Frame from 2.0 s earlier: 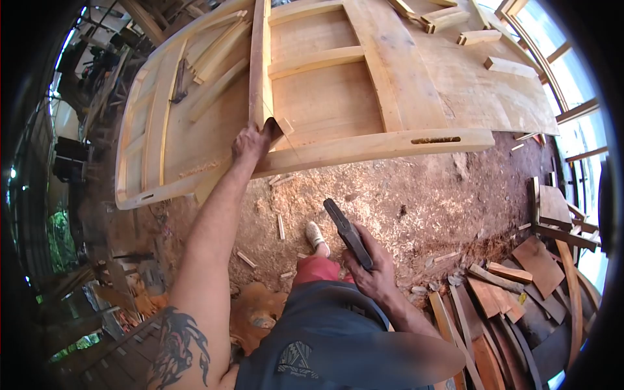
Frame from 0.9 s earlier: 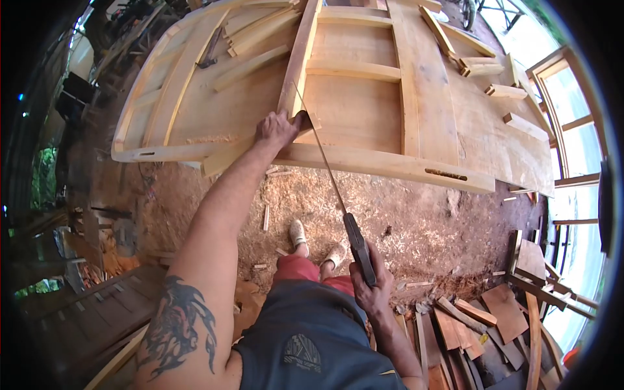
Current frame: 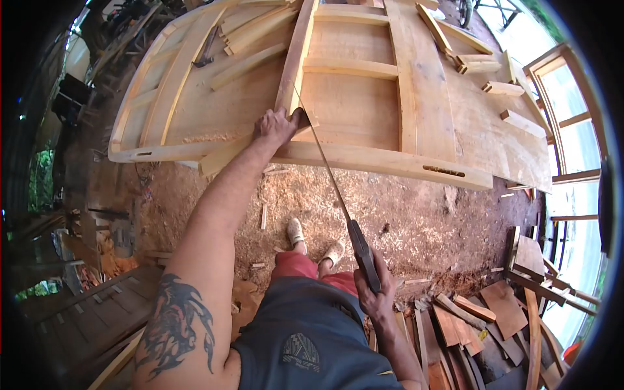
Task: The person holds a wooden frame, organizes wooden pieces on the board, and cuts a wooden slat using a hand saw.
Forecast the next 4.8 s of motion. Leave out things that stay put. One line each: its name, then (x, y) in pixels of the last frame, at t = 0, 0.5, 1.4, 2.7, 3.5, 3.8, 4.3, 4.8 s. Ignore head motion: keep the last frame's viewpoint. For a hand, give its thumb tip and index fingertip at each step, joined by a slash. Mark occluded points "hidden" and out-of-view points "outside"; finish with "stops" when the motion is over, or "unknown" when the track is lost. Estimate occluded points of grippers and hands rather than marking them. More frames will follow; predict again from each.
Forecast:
hand saw with dark handle: (338, 193) (342, 195) (433, 212) (514, 223) (541, 232) (554, 233) (561, 212) (575, 205)
wide wooden slat with one tenon: (249, 144) (250, 145) (359, 103) (472, 148) (523, 172) (534, 174) (533, 165) (538, 161)
left hand: (298, 110)/(281, 113) (300, 110)/(280, 111) (412, 122)/(398, 94) (511, 177)/(502, 154) (546, 199)/(544, 182) (554, 196)/(552, 182) (553, 180)/(554, 169) (555, 174)/(554, 158)
right hand: (358, 271)/(370, 247) (360, 265)/(371, 242) (417, 284)/(437, 268) (499, 280)/(508, 268) (525, 275)/(529, 271) (546, 267)/(548, 262) (560, 248)/(559, 244) (571, 237)/(569, 239)

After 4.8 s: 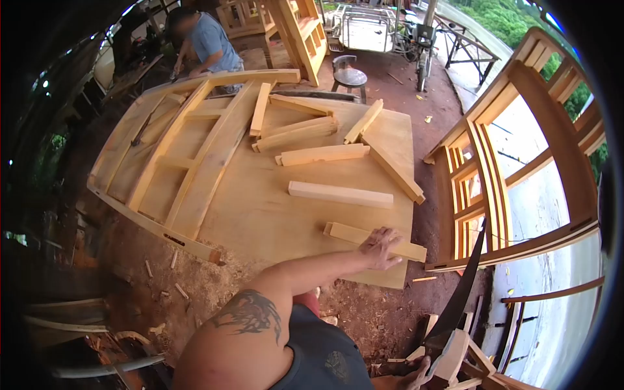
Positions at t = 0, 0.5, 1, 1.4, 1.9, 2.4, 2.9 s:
hand saw with dark handle: (456, 307) (412, 320) (409, 305) (416, 296) stops
tenoned wooden slat: (323, 154) (323, 154) (297, 156) (299, 155) (299, 155) (290, 158) (281, 161)
tenoned wooden slat: (295, 136) (295, 136) (295, 136) (295, 136) (288, 141) (281, 147) (273, 152)
tenoned wooden slat: (296, 128) (296, 128) (296, 128) (296, 130) (289, 134) (282, 138) (274, 143)
left hand: (397, 260)/(400, 235) (315, 160)/(309, 138) (295, 154)/(290, 135) (301, 142)/(293, 122) unknown
right hand: (428, 357)/(421, 359) (399, 343)/(394, 342) (395, 333)/(390, 331) (403, 320)/(396, 320) unknown

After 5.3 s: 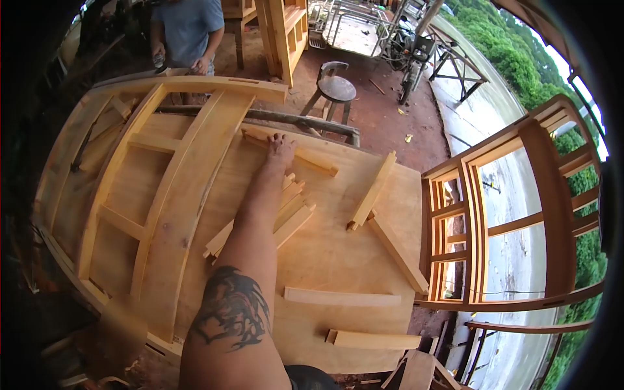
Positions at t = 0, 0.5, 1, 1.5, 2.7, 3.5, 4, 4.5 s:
tenoned wooden slat: (372, 191) (372, 191) (372, 191) (379, 186) (281, 255) stops
tenoned wooden slat: (399, 253) (399, 253) (399, 253) (399, 253) (399, 253) (398, 251) (334, 239) (250, 221)

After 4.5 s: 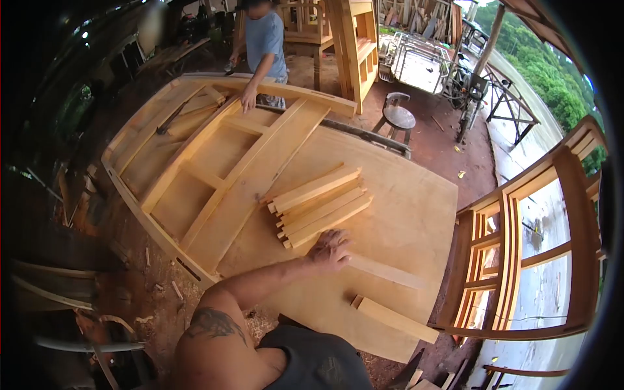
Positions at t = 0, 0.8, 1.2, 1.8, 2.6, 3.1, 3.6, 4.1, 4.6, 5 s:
hand saw with dark handle: hidden (407, 379) (409, 375) (405, 374) (394, 389) outside (449, 377) (447, 377) (446, 372) (450, 366)
wide wooden slat with one tenon: (396, 320) (396, 320) (396, 320) (396, 320) (401, 319) (405, 273) (409, 278) (420, 292) (432, 300) (430, 299)
pale plain wooden block: (378, 270) (379, 265) (358, 219) (238, 198) (245, 206) stops
left hand: (349, 270)/(353, 254) (367, 271)/(367, 256) (342, 233)/(333, 218) (236, 208)/(224, 197) (391, 323)/(401, 310) (393, 279)/(402, 265) (400, 286)/(411, 270) (412, 298)/(424, 283) (439, 316)/(445, 297) (437, 313)/(442, 295)
right hand: (383, 387)/(391, 386) (400, 389)/outside (400, 376)/(395, 381) (398, 374)/(394, 380) outside outside outside outside stops

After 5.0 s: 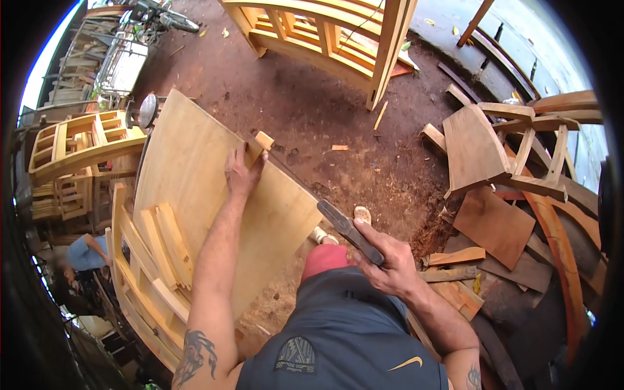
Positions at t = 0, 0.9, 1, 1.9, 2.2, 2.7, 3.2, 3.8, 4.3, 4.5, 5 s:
hand saw with dark handle: (307, 190) (302, 188) (309, 193) (330, 212) (284, 177) (288, 182) (316, 203) (324, 208) (336, 221) (296, 182) (337, 220)
right hand: (358, 255)/(359, 221) (347, 238)/(344, 202) (361, 250)/(359, 215) (377, 273)/(378, 238) (326, 225)/(324, 189) (336, 233)/(332, 201) (363, 266)/(363, 230) (366, 268)/(367, 233) (383, 289)/(388, 256) (335, 234)/(333, 199) (382, 285)/(386, 251)

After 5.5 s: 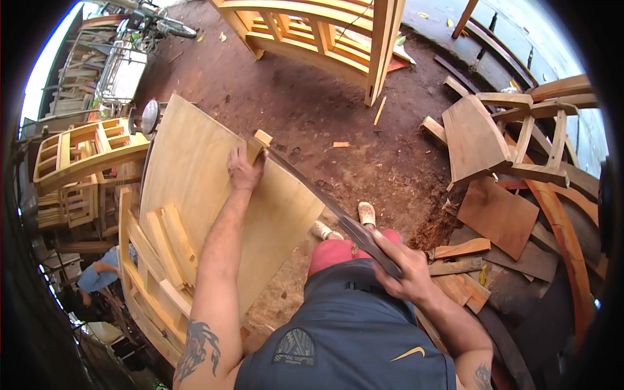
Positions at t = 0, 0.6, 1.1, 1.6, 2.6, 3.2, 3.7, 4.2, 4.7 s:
hand saw with dark handle: (327, 201) (323, 201) (280, 165) (269, 156) (335, 210) (333, 209) (297, 178) (259, 148) (273, 157)
right hand: (372, 263)/(372, 229) (369, 264)/(370, 229) (323, 218)/(319, 183) (308, 203)/(305, 169) (381, 272)/(382, 240) (380, 271)/(382, 238) (343, 232)/(340, 199) (295, 191)/(291, 158) (314, 206)/(310, 171)

